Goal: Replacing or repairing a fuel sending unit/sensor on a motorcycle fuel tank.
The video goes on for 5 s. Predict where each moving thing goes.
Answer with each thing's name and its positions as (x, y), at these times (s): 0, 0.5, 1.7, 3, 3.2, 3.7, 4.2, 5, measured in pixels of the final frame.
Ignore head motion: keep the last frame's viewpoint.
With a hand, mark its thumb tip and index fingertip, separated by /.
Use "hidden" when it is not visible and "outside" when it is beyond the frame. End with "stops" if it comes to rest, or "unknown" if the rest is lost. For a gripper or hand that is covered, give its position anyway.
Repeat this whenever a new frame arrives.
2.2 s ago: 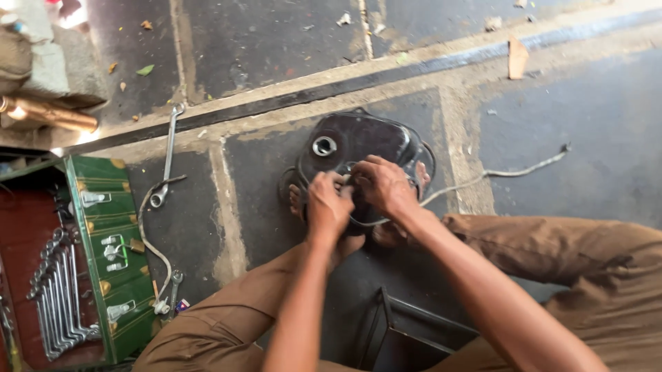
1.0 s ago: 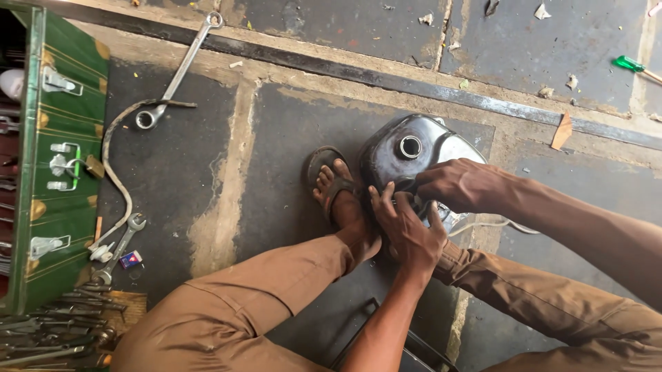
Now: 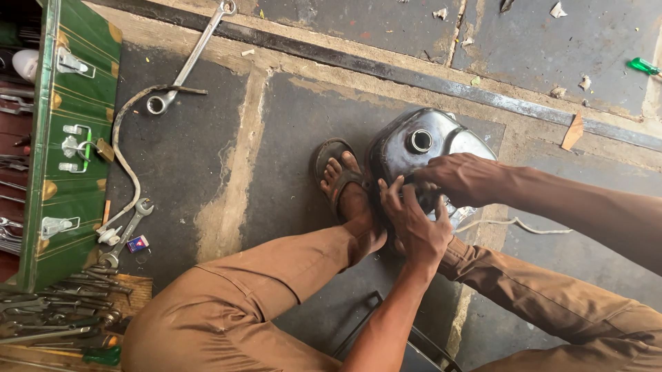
right hand: (441, 193)/(421, 190) (440, 183)/(429, 173) (443, 195)/(413, 187) (445, 193)/(432, 187) (439, 198)/(430, 189) (435, 194)/(435, 187) (440, 195)/(446, 194) (432, 198)/(433, 191)

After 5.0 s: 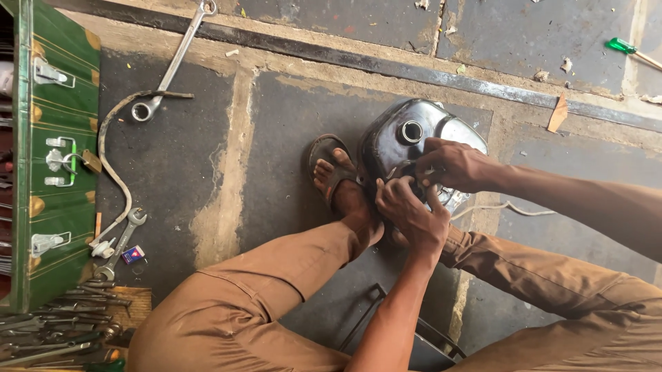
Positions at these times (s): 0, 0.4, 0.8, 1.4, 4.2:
black motorcycle fuel tank: (423, 156) (425, 154) (428, 147) (424, 137) (412, 144)
left hand: (433, 184)/(409, 178) (434, 183)/(425, 180) (435, 178)/(425, 171) (429, 170)/(425, 165) (414, 184)/(400, 157)
right hand: (424, 185)/(424, 179) (430, 174)/(431, 166) (436, 171)/(437, 167) (442, 172)/(434, 162) (422, 170)/(425, 164)

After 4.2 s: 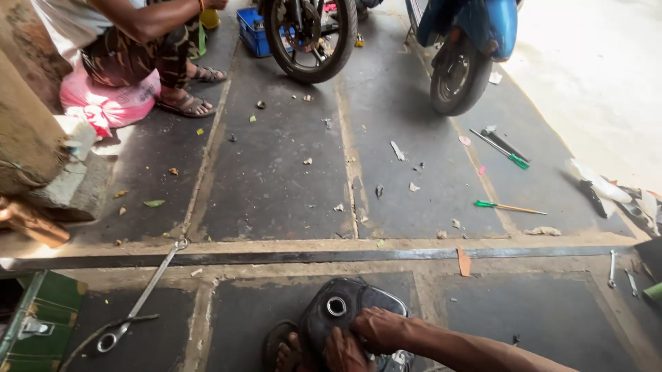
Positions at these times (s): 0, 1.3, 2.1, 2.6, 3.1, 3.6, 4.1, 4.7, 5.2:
black motorcycle fuel tank: (354, 322) (356, 323) (357, 324) (357, 327) (358, 325) (362, 330) (362, 333) (360, 343) (359, 351)
left hand: (371, 363)/(351, 337) (367, 356)/(356, 343) (365, 355)/(354, 339) (359, 346)/(356, 339) (363, 345)/(361, 335) (370, 356)/(367, 344) (364, 357)/(368, 341) (378, 365)/(372, 354) (300, 319)/(300, 334)
right hand: (364, 348)/(366, 341) (372, 344)/(362, 339) (368, 340)/(364, 334) (368, 337)/(365, 334) (374, 341)/(367, 333) (381, 354)/(380, 345) (376, 352)/(381, 349) (413, 356)/(417, 347) (414, 335)/(399, 339)

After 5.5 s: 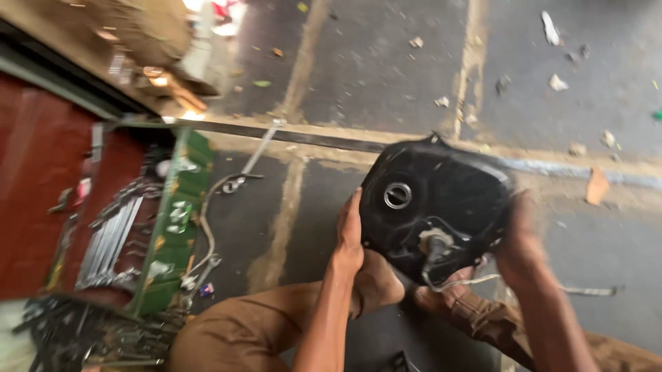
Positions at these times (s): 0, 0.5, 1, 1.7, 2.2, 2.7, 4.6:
black motorcycle fuel tank: (434, 210) (329, 273) (328, 274) (344, 275) (357, 269) (349, 274) (349, 274)
left hand: (354, 193)/(366, 191) (233, 256)/(270, 228) (270, 263)/(292, 256) (287, 284)/(293, 285) (295, 273)/(299, 271) (198, 284)/(183, 292) (194, 299)/(192, 298)
right hand: (533, 196)/(486, 189) (409, 199)/(388, 190) (378, 244)/(375, 245) (379, 245)/(377, 243) (387, 242)/(383, 242) (379, 181)/(382, 183) (428, 185)/(427, 173)

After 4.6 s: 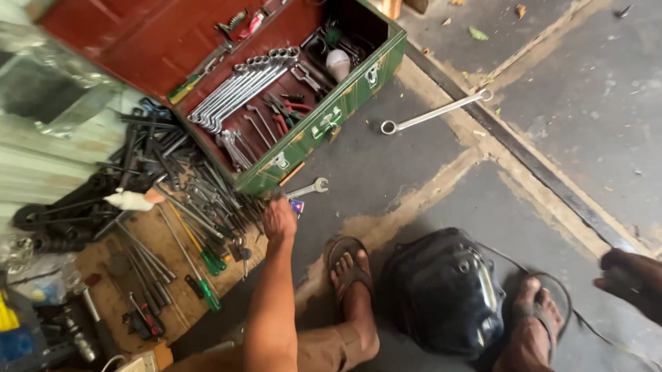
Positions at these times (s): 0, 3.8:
right hand: (608, 283)/(613, 269) outside

